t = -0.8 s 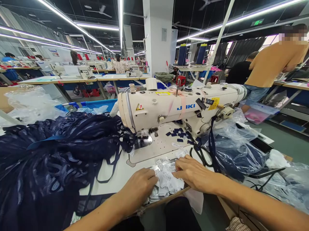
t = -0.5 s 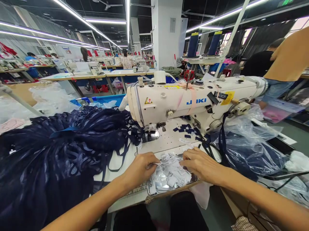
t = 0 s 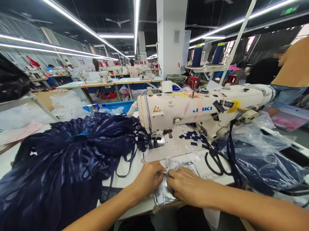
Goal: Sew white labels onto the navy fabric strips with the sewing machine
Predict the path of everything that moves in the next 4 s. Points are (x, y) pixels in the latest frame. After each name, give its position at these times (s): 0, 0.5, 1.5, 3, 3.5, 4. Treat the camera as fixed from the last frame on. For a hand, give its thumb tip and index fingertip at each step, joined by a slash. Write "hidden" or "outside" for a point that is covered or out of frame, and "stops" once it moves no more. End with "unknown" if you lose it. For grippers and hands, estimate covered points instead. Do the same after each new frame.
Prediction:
white label: (167, 168) (166, 164) (142, 154) (141, 153) hidden hidden
navy fabric strip: hidden hidden (139, 144) (138, 142) (149, 162) (167, 158)
left hand: (160, 175)/(168, 176) (161, 179)/(165, 179) (136, 150)/(138, 154) (136, 148)/(135, 152) (138, 177)/(143, 171) (160, 160)/(162, 153)
right hand: (177, 194)/(171, 189) (174, 186)/(179, 190) (147, 149)/(144, 151) (146, 148)/(145, 152) unknown

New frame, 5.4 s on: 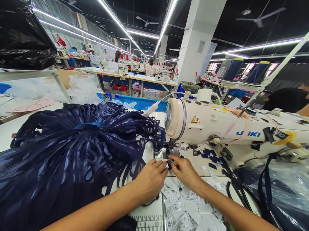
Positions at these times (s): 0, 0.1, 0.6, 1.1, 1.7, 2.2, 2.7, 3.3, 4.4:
right hand: (172, 163)/(167, 157) (172, 163)/(167, 157) (172, 163)/(167, 156) (172, 166)/(167, 159) (174, 167)/(167, 166) (175, 169)/(168, 166) (172, 163)/(167, 157) (174, 166)/(167, 162) (218, 212)/(211, 207)

